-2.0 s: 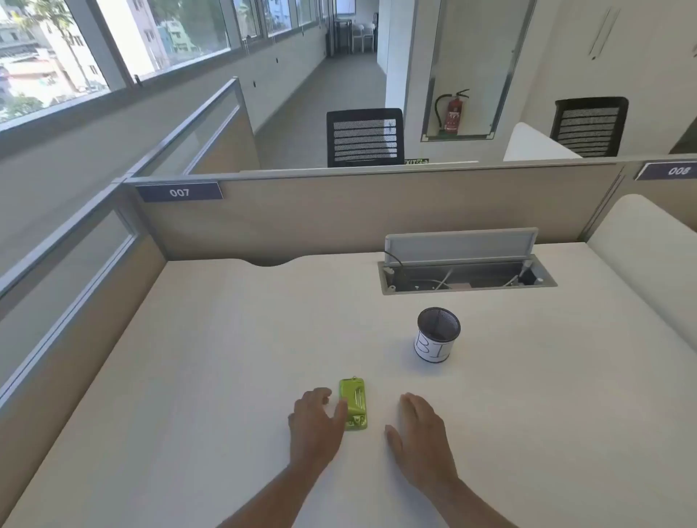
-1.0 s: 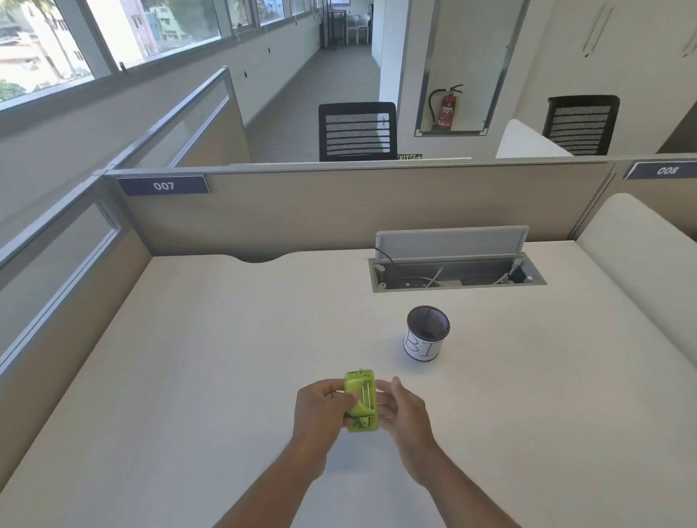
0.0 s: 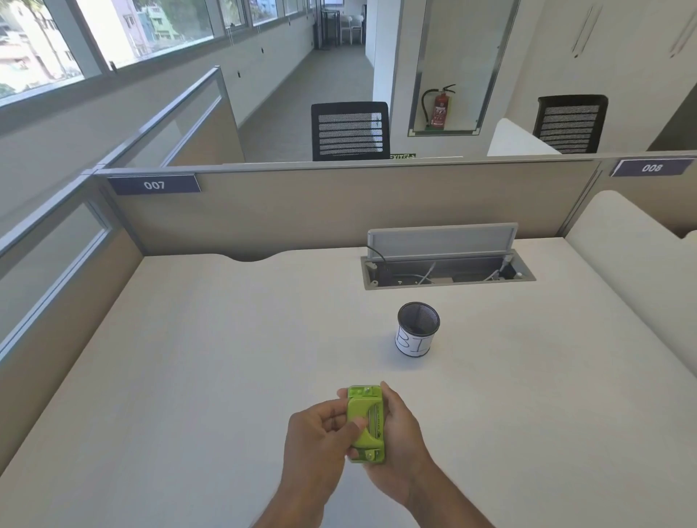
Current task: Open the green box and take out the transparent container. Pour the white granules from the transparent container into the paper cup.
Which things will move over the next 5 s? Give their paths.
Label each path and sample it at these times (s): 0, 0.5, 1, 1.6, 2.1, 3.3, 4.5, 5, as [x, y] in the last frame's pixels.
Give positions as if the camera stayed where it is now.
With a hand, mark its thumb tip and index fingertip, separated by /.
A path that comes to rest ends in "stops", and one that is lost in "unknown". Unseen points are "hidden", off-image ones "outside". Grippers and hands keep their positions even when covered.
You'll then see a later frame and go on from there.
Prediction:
green box-shaped hole punch: [366, 424] [363, 419] [361, 409] [317, 401] [314, 409] [314, 401] [336, 392] [336, 392]
transparent plastic container: hidden hidden [366, 436] [377, 418] [385, 416] [389, 414] [409, 376] [417, 306]
left hand: [364, 424]/[367, 411] [357, 417]/[356, 410] [352, 403]/[359, 396] [329, 383]/[324, 390] [325, 395]/[311, 414] [321, 400]/[308, 417] [394, 356]/[404, 363] [404, 290]/[409, 297]
right hand: [375, 384]/[333, 400] [377, 379]/[334, 396] [380, 380]/[339, 390] [391, 381]/[348, 392] [397, 379]/[355, 389] [397, 379]/[358, 389] [420, 352]/[402, 365] [442, 307]/[428, 310]

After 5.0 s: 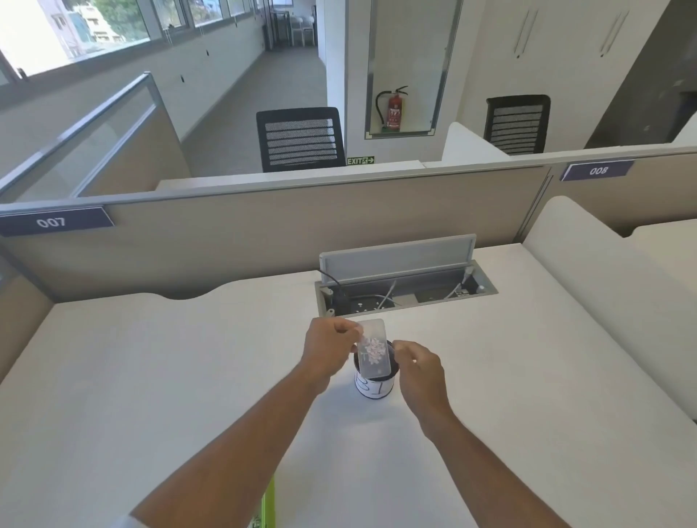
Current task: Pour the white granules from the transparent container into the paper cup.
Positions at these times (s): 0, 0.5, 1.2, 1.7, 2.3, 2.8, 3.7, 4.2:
transparent plastic container: [372, 348] [376, 343] [377, 341] [373, 336] [374, 334] [377, 339] [378, 340] [373, 334]
left hand: [357, 330]/[363, 338] [364, 326]/[367, 327] [363, 326]/[364, 325] [359, 324]/[361, 322] [360, 320]/[362, 319] [360, 328]/[362, 324] [362, 328]/[365, 325] [354, 326]/[357, 321]
right hand: [400, 348]/[385, 354] [396, 362]/[394, 339] [377, 370]/[387, 344] [374, 373]/[386, 347] [371, 381]/[385, 349] [376, 379]/[390, 355] [363, 371]/[378, 336] [374, 376]/[391, 352]

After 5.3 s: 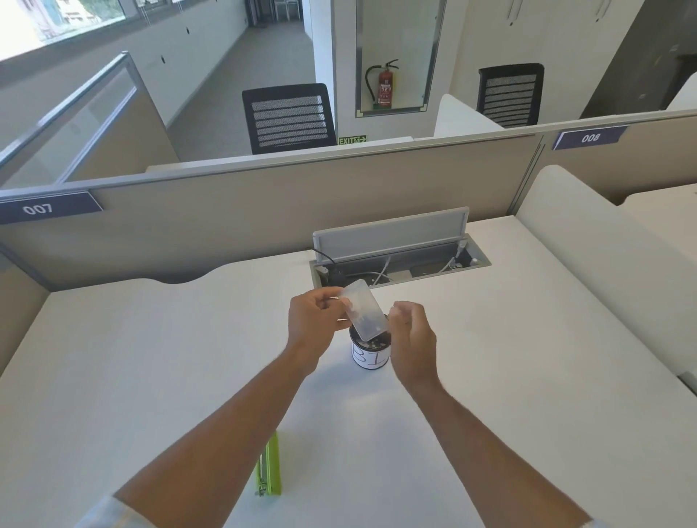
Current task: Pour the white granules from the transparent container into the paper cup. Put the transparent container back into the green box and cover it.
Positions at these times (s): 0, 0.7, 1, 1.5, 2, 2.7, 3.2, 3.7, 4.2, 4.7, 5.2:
green box-shaped hole punch: [269, 464] [269, 464] [269, 464] [269, 464] [262, 464] [282, 444] [308, 446] [305, 446] [293, 456] [278, 438] [282, 429]
transparent plastic container: [364, 309] [344, 389] [333, 417] [323, 444] [327, 447] [319, 443] hidden hidden hidden hidden hidden
left hand: [344, 304]/[346, 295] [306, 371]/[307, 363] [242, 472]/[249, 415] [272, 517]/[250, 423] [276, 504]/[262, 431] [293, 486]/[279, 412] [301, 479]/[299, 416] [312, 478]/[303, 403] [266, 431]/[284, 427] [250, 419]/[263, 414] [280, 451]/[284, 422]
right hand: [396, 312]/[389, 310] [350, 355]/[315, 377] [339, 386]/[307, 405] [332, 409]/[296, 434] [337, 410]/[301, 436] [327, 414]/[292, 425] [326, 412]/[287, 422] [309, 429]/[285, 436] [303, 432]/[277, 444] [302, 446]/[282, 460] [311, 440]/[294, 452]

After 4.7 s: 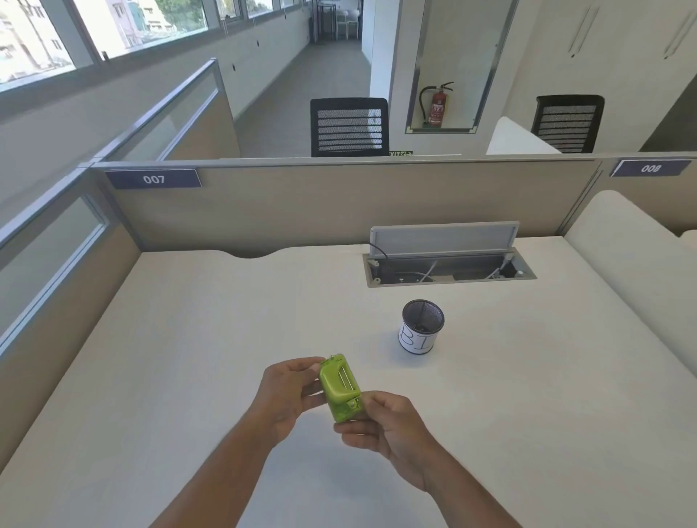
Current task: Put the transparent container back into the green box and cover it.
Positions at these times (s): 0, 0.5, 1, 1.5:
left hand: [317, 370]/[328, 368] [350, 392]/[348, 375] [349, 406]/[350, 386] [327, 404]/[328, 385]
right hand: [363, 396]/[345, 406] [371, 394]/[356, 400] [350, 386]/[362, 383] [344, 395]/[364, 398]

